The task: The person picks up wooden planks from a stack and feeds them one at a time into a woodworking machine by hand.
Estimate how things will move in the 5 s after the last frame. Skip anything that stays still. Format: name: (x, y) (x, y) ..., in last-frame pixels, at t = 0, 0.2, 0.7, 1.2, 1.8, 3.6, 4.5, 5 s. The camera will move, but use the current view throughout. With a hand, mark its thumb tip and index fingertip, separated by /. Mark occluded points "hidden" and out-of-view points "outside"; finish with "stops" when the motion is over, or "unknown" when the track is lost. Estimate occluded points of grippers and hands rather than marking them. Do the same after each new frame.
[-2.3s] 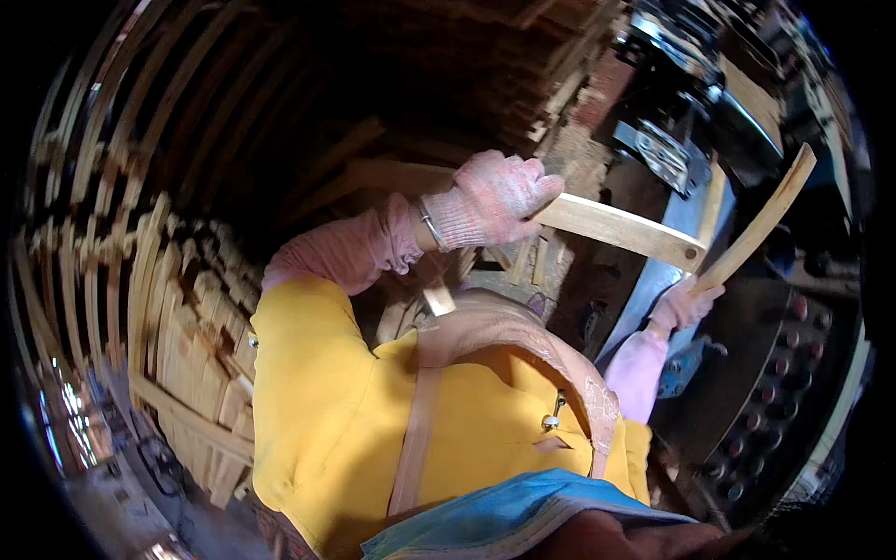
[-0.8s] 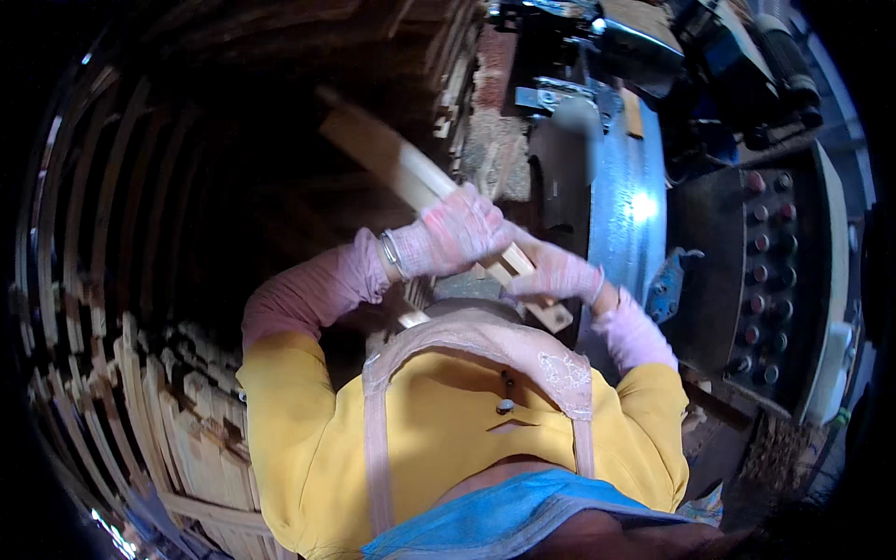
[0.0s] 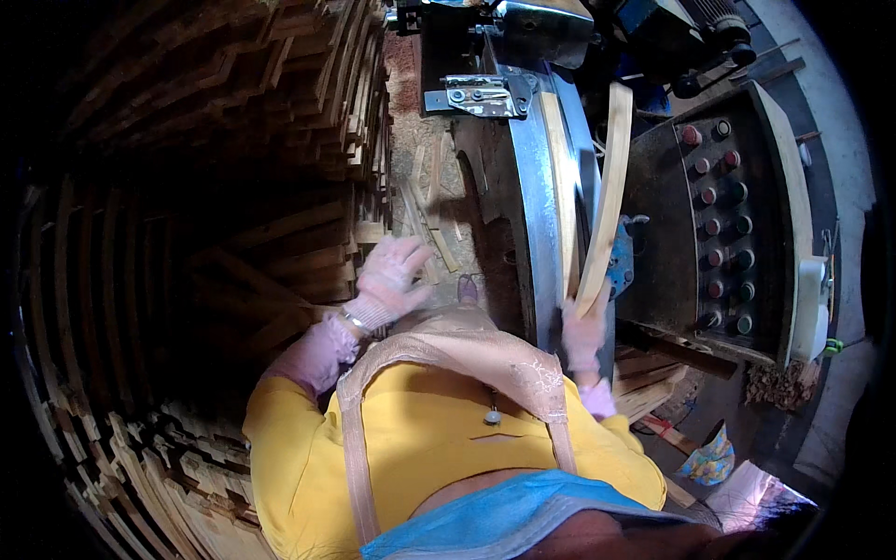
wooden plank: (561, 189) (563, 167) (549, 101) hidden hidden hidden hidden hidden
wooden plank: (612, 199) (632, 189) (578, 155) (560, 142) hidden hidden hidden hidden
wooden plank: hidden hidden hidden (316, 329) (413, 138) (566, 218) (563, 178) (549, 111)
wooden plank: hidden hidden hidden hidden (427, 141) (583, 201) (589, 159) (572, 87)
wooden plank: hidden hidden hidden hidden hidden (298, 314) (300, 315) (292, 294)
left hand: (428, 287)/(430, 253) (410, 298)/(408, 272) (290, 335)/(289, 292) (330, 329)/(340, 298) outside (287, 311)/(289, 276) (286, 305)/(291, 279) (277, 294)/(281, 273)
right hand: (570, 299)/(607, 276) (569, 270)/(610, 257) (559, 240)/(585, 224) (568, 208)/(577, 200) (432, 275)/(446, 203) (569, 236)/(592, 212) (583, 270)/(608, 258) (554, 184)/(572, 173)

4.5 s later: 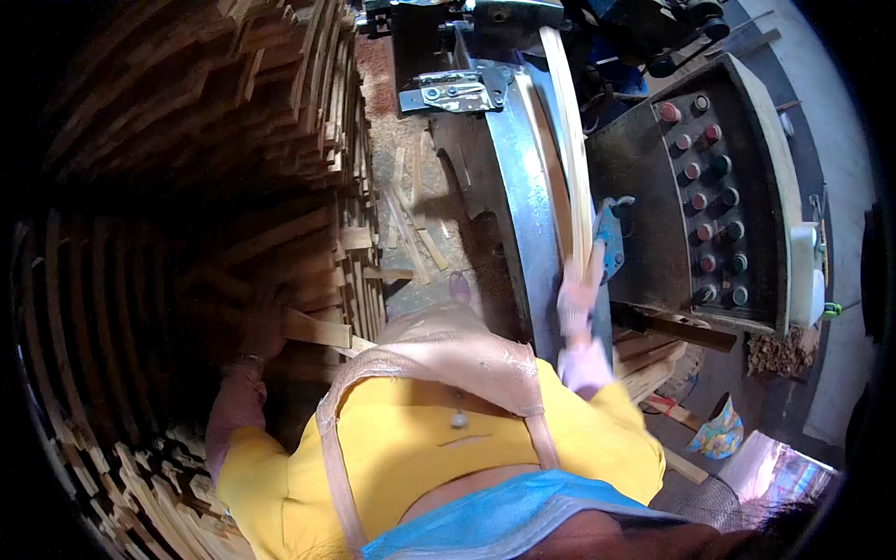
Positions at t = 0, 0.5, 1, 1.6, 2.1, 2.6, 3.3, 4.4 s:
wooden plank: (546, 168) (528, 102) (525, 73) hidden hidden hidden hidden hidden
wooden plank: (571, 147) (549, 77) (551, 207) (532, 105) hidden hidden hidden hidden
wooden plank: (294, 325) (284, 305) (288, 295) (348, 155) (516, 179) (541, 116) (510, 70) hidden
wooden plank: hidden hidden hidden (382, 135) (530, 179) (574, 100) (552, 169) hidden
wooden plank: hidden hidden hidden hidden hidden hidden (284, 372) (539, 205)
left hand: (280, 317)/(282, 289) (270, 306)/(272, 285) (270, 298)/(269, 275) (376, 177)/(349, 145) (516, 165)/(524, 165) (464, 246)/(454, 220) (272, 352)/(265, 335) (537, 208)/(533, 193)
right hand: (573, 258)/(597, 244) (538, 175)/(554, 162) (559, 303)/(571, 299) (503, 153)/(513, 134) (522, 307)/(551, 273) (558, 193)/(581, 182) (560, 260)/(580, 246) (539, 313)/(563, 280)

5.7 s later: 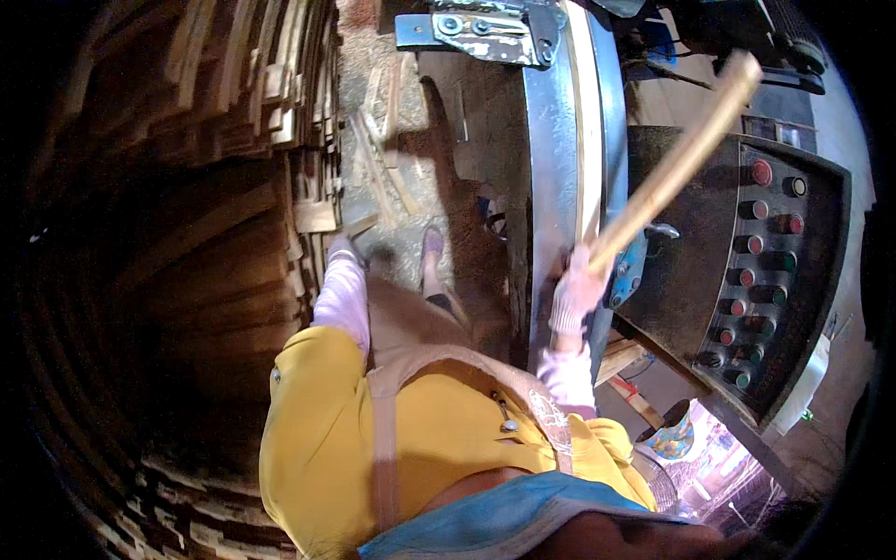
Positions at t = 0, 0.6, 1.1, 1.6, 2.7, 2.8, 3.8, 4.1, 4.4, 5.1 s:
wooden plank: (587, 129) (581, 29) hidden hidden hidden hidden hidden hidden hidden hidden
wooden plank: (675, 165) (586, 206) (590, 79) (602, 32) hidden hidden hidden hidden hidden hidden
wooden plank: hidden hidden (355, 302) (413, 209) (588, 139) (605, 157) (602, 118) (594, 55) (598, 81) hidden
thin wooden strip: hidden hidden hidden hidden hidden hidden hidden hidden (436, 75) (370, 190)
left hand: (344, 222)/(355, 229) (388, 206)/(376, 207) (356, 168)/(347, 141) (267, 159)/(285, 130) (287, 204)/(271, 159) (246, 245)/(221, 205) (241, 257)/(224, 229) (231, 255)/(217, 233) (397, 165)/(361, 130) (241, 302)/(221, 270)
right hand: (584, 248)/(602, 244) (562, 318)/(589, 304) (562, 128)/(583, 110) (507, 298)/(530, 265) (530, 219)/(540, 195) (574, 231)/(595, 208) (574, 204)/(600, 178) (577, 88)/(593, 79) (387, 183)/(377, 140) (431, 155)/(435, 138)

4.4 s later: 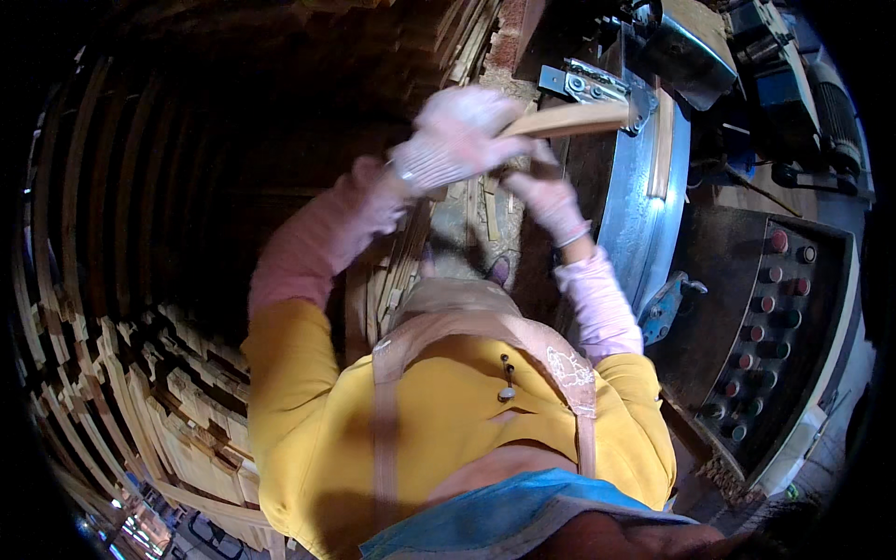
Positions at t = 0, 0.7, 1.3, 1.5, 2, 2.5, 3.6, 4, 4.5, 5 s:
thin wooden strip: (553, 122) (474, 196) stops
wooden plank: hidden hidden (335, 243) (323, 251) (359, 221) (495, 84) (634, 233) (653, 205) (665, 135) hidden
wooden plank: hidden hidden hidden hidden hidden hidden (360, 318) (375, 276) (395, 269) (464, 228)
left hand: (529, 154)/(511, 127) (339, 220)/(333, 189) (366, 239)/(373, 190) (307, 257)/(308, 225) (317, 230)/(329, 207) (523, 126)/(522, 104) (369, 297)/(375, 296) (385, 243)/(392, 242) (403, 208)/(409, 204) (444, 219)/(452, 206)
right hand: (504, 176)/(508, 144) (536, 174)/(540, 166) (438, 228)/(435, 190) (408, 213)/(410, 188) (416, 202)/(422, 195) (478, 247)/(527, 210) (601, 310)/(627, 303) (624, 280)/(642, 271) (620, 142)/(637, 132) (494, 290)/(507, 248)

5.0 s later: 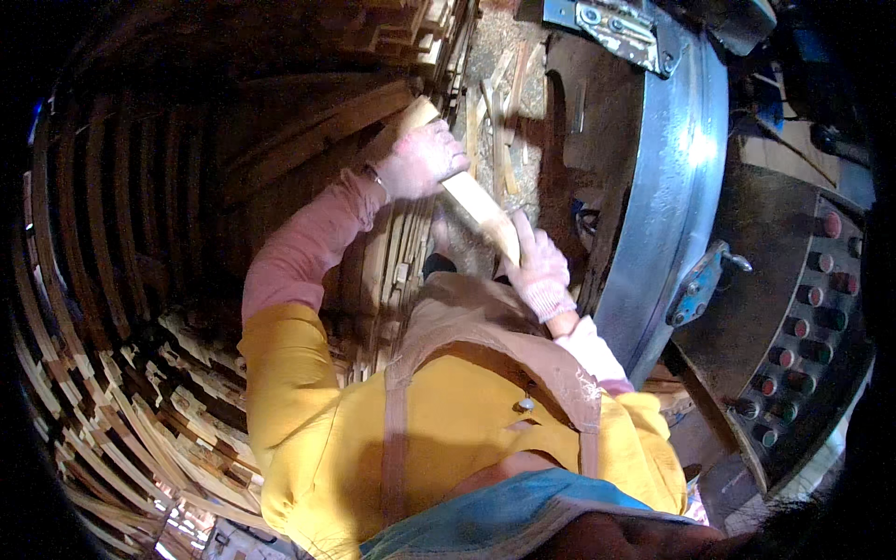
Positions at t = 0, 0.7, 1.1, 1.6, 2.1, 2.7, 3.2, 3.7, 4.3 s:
wooden plank: hidden (674, 195) (698, 63) (694, 39) hidden hidden hidden hidden hidden
wooden plank: (469, 192) (687, 201) (750, 39) (671, 209) (696, 84) hidden hidden hidden hidden
wooden plank: hidden (375, 163) (366, 142) (354, 152) (520, 37) (661, 221) (692, 100) (694, 32) hidden
wooden plank: hidden hidden hidden hidden (637, 65) (690, 236) (740, 87) (686, 199) (735, 95)
wooden plank: hidden hidden hidden hidden hidden hidden (367, 157) (360, 188) (581, 73)
wooden plank: hidden hidden hidden hidden hidden hidden hidden (348, 178) (553, 68)
left hand: (445, 184)/(453, 167) (358, 193)/(351, 165) (350, 154)/(356, 131) (319, 140)/(317, 115) (552, 104)/(530, 41) (554, 202)/(543, 175) (414, 164)/(410, 110) (339, 229)/(343, 183) (554, 58)/(597, 69)
right hand: (508, 261)/(521, 212) (627, 300)/(664, 292) (696, 100)/(736, 104) (628, 300)/(659, 294) (651, 125)/(663, 119) (613, 309)/(638, 303) (673, 168)/(704, 166) (636, 289)/(669, 286) (567, 174)/(569, 146)

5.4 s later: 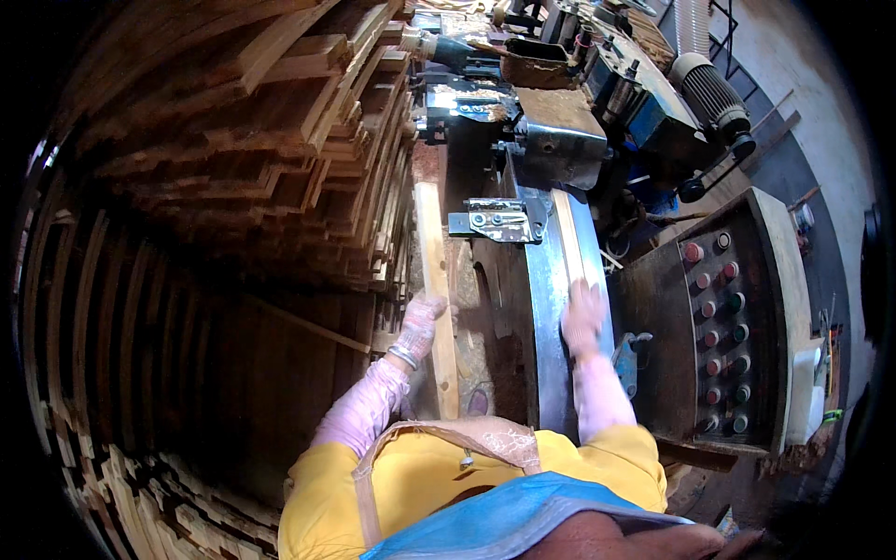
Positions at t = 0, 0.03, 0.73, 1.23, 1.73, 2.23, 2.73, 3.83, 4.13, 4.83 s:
wooden plank: (568, 241) (568, 230) (553, 193) hidden hidden hidden hidden hidden hidden hidden
wooden plank: (437, 294) (442, 293) (574, 291) (559, 244) hidden hidden hidden hidden hidden hidden
wooden plank: (311, 325) (311, 325) (309, 334) (392, 274) (563, 331) (568, 243) hidden hidden hidden hidden
wooden plank: hidden hidden hidden outside outside outside outside (569, 297) (575, 252) hidden
wooden plank: hidden hidden hidden hidden hidden (139, 535) (139, 535) (120, 494) (144, 482) (569, 305)
left hand: (442, 297)/(446, 293) (448, 296)/(453, 293) (346, 357)/(349, 336) (424, 238)/(422, 232) (514, 323)/(506, 297) (252, 457)/(217, 414) outside (140, 535)/(122, 517) (166, 511)/(130, 481) (154, 549)/(130, 533)
right hand: (572, 303)/(577, 283) (572, 281)/(575, 265) (575, 356)/(587, 333) (503, 277)/(506, 250) (570, 410)/(584, 395) (548, 260)/(551, 250) (295, 450)/(265, 406) (564, 391)/(578, 376) (531, 296)/(532, 287) (572, 394)/(584, 371)

